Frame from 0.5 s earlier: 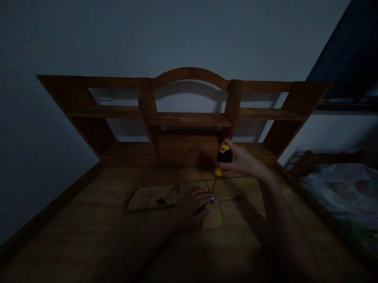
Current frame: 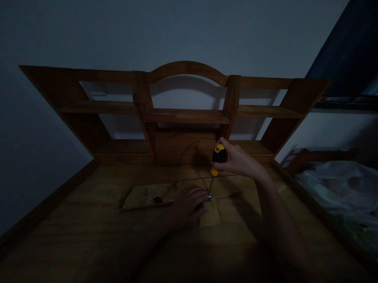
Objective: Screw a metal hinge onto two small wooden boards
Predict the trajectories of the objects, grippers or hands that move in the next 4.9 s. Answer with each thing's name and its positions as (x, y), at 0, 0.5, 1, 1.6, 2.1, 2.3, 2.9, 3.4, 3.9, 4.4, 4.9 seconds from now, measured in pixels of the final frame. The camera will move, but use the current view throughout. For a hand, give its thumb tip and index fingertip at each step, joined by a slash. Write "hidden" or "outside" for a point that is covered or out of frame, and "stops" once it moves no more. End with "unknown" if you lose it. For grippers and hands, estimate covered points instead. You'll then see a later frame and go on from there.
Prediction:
left hand: (208, 209)/(214, 197) (208, 210)/(214, 197) (207, 209)/(214, 197) (207, 210)/(214, 197) (203, 201)/(206, 197) (199, 194)/(197, 194) (198, 194)/(202, 193) (200, 196)/(204, 195) stops
right hand: (214, 164)/(219, 152) (211, 161)/(215, 151) (209, 160)/(210, 147) (212, 159)/(207, 147) (215, 159)/(207, 146) (212, 158)/(210, 146) (219, 162)/(207, 146) (215, 160)/(209, 149) (214, 161)/(210, 149) (215, 163)/(209, 151) (210, 161)/(212, 152)

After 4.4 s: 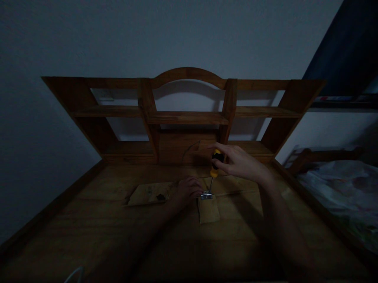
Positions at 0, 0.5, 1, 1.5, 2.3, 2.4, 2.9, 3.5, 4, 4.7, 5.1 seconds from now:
left hand: (202, 193)/(205, 193) (201, 194)/(204, 194) (202, 198)/(212, 196) stops
right hand: (213, 161)/(208, 150) (208, 159)/(210, 151) (212, 160)/(211, 150) (213, 162)/(209, 154) (212, 161)/(212, 154) (210, 158)/(214, 152) (210, 157)/(215, 153) (207, 159)/(211, 151) (209, 161)/(210, 154) (210, 160)/(212, 155) (210, 158)/(213, 156)

